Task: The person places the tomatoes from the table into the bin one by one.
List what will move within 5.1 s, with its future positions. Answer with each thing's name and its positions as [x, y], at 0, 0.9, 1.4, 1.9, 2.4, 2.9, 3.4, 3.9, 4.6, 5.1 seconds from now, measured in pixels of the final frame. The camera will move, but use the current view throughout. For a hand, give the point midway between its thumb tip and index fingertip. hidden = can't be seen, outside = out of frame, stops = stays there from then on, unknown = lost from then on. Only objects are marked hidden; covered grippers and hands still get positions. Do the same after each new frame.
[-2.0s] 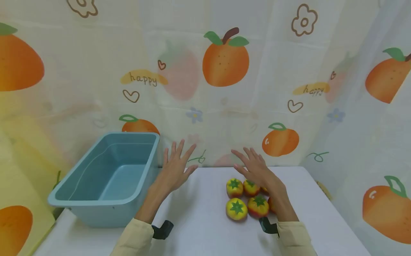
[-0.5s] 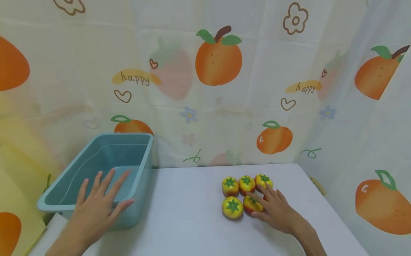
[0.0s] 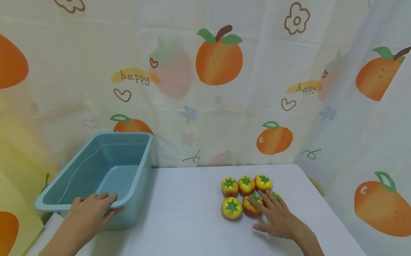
blue plastic bin: [100, 179] [129, 180] [152, 179] [173, 176] [180, 175] [183, 174] stops
left hand: [119, 207] [148, 213] [170, 210] [192, 205] [203, 200] [206, 201] [204, 203] [200, 206] [156, 155] [158, 153]

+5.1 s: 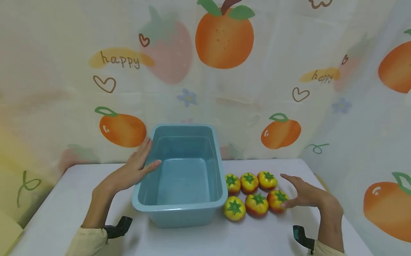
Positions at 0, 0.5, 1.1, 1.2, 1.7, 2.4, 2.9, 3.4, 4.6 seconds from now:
red and yellow tomato: [277, 201] [277, 201] [277, 200] [278, 201] [286, 197] [281, 187] [271, 176] [257, 163] [165, 188]
right hand: [275, 189] [271, 198] [273, 202] [274, 201] [281, 200] [274, 190] [263, 178] [250, 164] [226, 164]

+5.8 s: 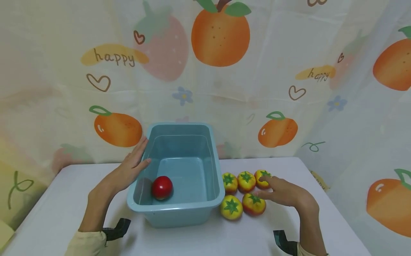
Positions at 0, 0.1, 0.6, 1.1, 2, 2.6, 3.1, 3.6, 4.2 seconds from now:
red and yellow tomato: [254, 204] [254, 204] [254, 204] [253, 204] [252, 205] [255, 201] [254, 190] [247, 185] [244, 172]
right hand: [252, 186] [252, 189] [250, 200] [250, 205] [250, 210] [254, 208] [250, 192] [240, 188] [237, 169]

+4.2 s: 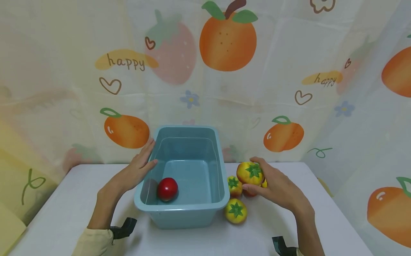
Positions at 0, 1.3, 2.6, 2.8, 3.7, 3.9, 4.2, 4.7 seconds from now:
red and yellow tomato: [250, 174] [194, 198] stops
red and yellow tomato: [236, 211] [236, 211] [236, 211] [236, 211] [238, 215] [238, 215] [238, 213] [243, 200]
right hand: [242, 172] [208, 173] [227, 190] [228, 199] [228, 214] [228, 213] [230, 213] [235, 202]

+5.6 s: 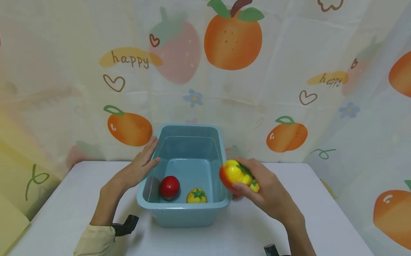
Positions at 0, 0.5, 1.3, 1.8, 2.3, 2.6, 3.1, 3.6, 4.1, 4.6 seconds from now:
red and yellow tomato: [235, 176] [201, 181] [178, 199] stops
red and yellow tomato: [272, 184] [272, 184] [272, 184] [272, 184] [272, 184] [272, 184] [270, 182] [270, 178] [271, 169] [258, 167]
right hand: [230, 173] [208, 178] [234, 167] [254, 166] [258, 175] [258, 182] [257, 182] [258, 180] [261, 172] [251, 171]

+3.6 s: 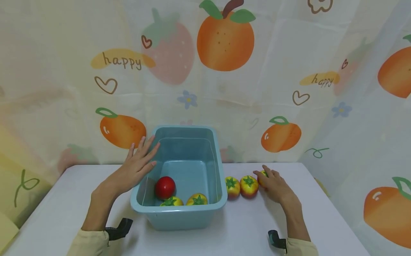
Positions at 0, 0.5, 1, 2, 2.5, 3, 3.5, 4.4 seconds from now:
red and yellow tomato: [265, 178] [265, 169] [252, 168] [197, 182] [171, 169] stops
right hand: [254, 180] [256, 172] [245, 171] [204, 175] [220, 167] [233, 171] [239, 179] [240, 184]

